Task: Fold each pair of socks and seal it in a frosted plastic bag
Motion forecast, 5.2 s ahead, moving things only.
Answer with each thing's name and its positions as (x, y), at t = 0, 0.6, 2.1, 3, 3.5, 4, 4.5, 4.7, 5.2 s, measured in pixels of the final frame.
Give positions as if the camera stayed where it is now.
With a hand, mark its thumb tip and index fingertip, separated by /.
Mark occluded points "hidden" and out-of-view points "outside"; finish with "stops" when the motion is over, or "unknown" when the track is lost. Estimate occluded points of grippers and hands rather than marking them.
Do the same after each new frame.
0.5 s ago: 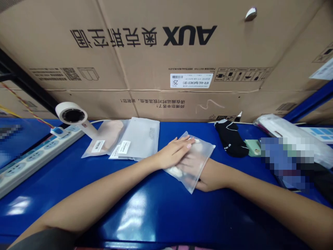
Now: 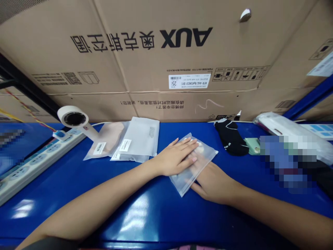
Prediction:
frosted bag with cream socks: (190, 163) (191, 163) (189, 156) (189, 155) (189, 152) (190, 153) (192, 164) (197, 168) (201, 179)
left hand: (197, 160)/(201, 144) (202, 169)/(200, 144) (198, 159)/(191, 140) (203, 165)/(196, 140) (202, 161)/(194, 141) (203, 165)/(194, 145) (185, 141)/(180, 131) (182, 143)/(181, 139) (193, 143)/(187, 148)
right hand: (187, 179)/(176, 158) (190, 173)/(187, 144) (197, 166)/(188, 144) (186, 162)/(176, 142) (192, 162)/(183, 141) (209, 137)/(208, 142) (201, 144)/(209, 150) (202, 140)/(204, 144) (195, 146)/(195, 143)

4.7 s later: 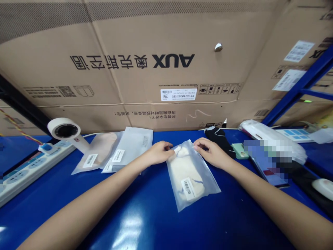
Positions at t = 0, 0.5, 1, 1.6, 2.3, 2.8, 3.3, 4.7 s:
frosted bag with cream socks: (190, 175) (194, 186) (197, 192) (169, 166) (182, 144) (110, 146) (108, 148) (108, 148)
black socks with grey trim: (220, 140) (220, 140) (220, 140) (220, 140) (220, 140) (220, 140) (220, 140) (216, 150)
frosted zip bag with barcode label: (133, 147) (133, 147) (133, 147) (133, 147) (132, 145) (154, 158) (152, 156) (153, 148)
left hand: (175, 151)/(175, 148) (185, 150)/(180, 156) (184, 151)/(180, 159) (161, 133)/(159, 140) (153, 143)/(148, 147) (164, 138)/(164, 135) (173, 153)/(172, 156) (201, 138)/(199, 136)
right hand: (194, 148)/(196, 151) (187, 153)/(188, 150) (185, 152)/(189, 156) (196, 173)/(201, 173) (195, 145)/(187, 141) (119, 146)/(120, 150) (166, 146)/(162, 136) (207, 140)/(209, 140)

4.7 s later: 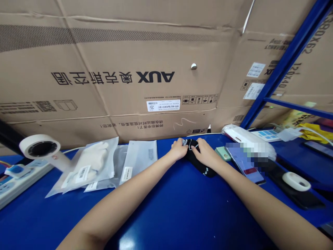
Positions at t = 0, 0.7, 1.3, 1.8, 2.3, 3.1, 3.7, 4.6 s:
black socks with grey trim: (198, 157) (193, 151) (187, 148) (203, 163) (197, 158) (194, 157) (190, 144) (195, 143)
left hand: (188, 145)/(186, 143) (178, 133)/(178, 136) (168, 130)/(168, 135) (188, 139)/(189, 145) (183, 134)/(188, 143) (188, 165)/(190, 159) (182, 133)/(179, 132) (196, 145)/(194, 143)
right hand: (193, 147)/(195, 147) (191, 149)/(190, 148) (190, 155)/(192, 149) (190, 146)/(191, 149) (195, 139)/(193, 141) (196, 146)/(198, 147) (202, 134)/(199, 135) (209, 127)/(203, 133)

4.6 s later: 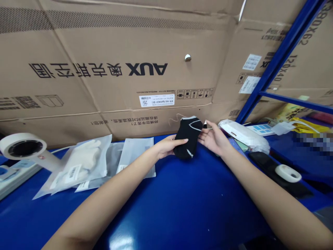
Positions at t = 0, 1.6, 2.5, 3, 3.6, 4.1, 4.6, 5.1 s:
black socks with grey trim: (188, 138) (185, 143) (184, 151) (182, 148) (185, 150) (189, 149) (195, 155) (194, 153)
left hand: (191, 140)/(189, 138) (173, 136)/(173, 137) (179, 137)/(179, 141) (176, 134)/(177, 140) (178, 137)/(179, 142) (174, 137)/(176, 134) (175, 140)/(175, 137) (185, 157)/(188, 147)
right hand: (203, 121)/(198, 128) (196, 138)/(194, 140) (180, 156)/(180, 146) (179, 149)/(182, 148) (184, 150)/(185, 146) (188, 142)/(194, 146) (193, 147)/(200, 151) (187, 151)/(192, 151)

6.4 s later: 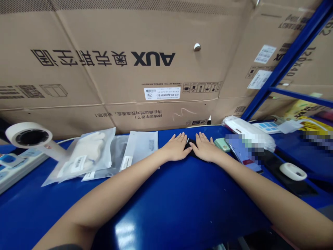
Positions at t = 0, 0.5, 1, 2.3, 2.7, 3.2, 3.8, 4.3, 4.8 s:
black socks with grey trim: (194, 146) (184, 147) (182, 146) (182, 145) (182, 143) (182, 144) (182, 144) (184, 140) (188, 149)
left hand: (192, 148)/(189, 138) (179, 154)/(185, 145) (180, 151)/(183, 141) (175, 152)/(177, 135) (175, 151)/(177, 135) (178, 152)/(178, 135) (174, 150)/(178, 135) (173, 134)/(176, 137) (176, 139)/(176, 140)
right hand: (190, 143)/(196, 135) (182, 146)/(185, 147) (182, 147)/(182, 149) (181, 150)/(183, 150) (185, 141)/(186, 142) (182, 147)/(183, 147) (182, 148)/(183, 146) (184, 145)/(182, 142) (187, 141)/(187, 139)

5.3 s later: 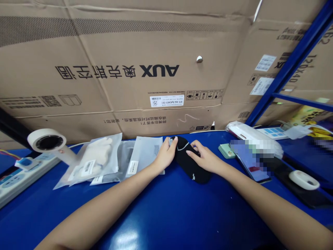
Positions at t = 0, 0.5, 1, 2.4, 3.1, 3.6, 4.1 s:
black socks with grey trim: (191, 161) (189, 178) (189, 177) (201, 172) (199, 173) (197, 178) (193, 169)
frosted zip bag with barcode label: (145, 155) (145, 155) (145, 155) (176, 160) (174, 160) (178, 150) (178, 147)
left hand: (176, 137)/(177, 141) (188, 146)/(184, 151) (189, 144)/(184, 151) (184, 155)/(181, 161) (187, 153)/(183, 160) (194, 159)/(189, 164) (190, 156)/(187, 160)
right hand: (187, 152)/(190, 151) (184, 154)/(185, 153) (183, 158)/(182, 150) (192, 146)/(189, 146) (188, 151)/(189, 152) (187, 149)/(184, 146) (190, 144)/(187, 144)

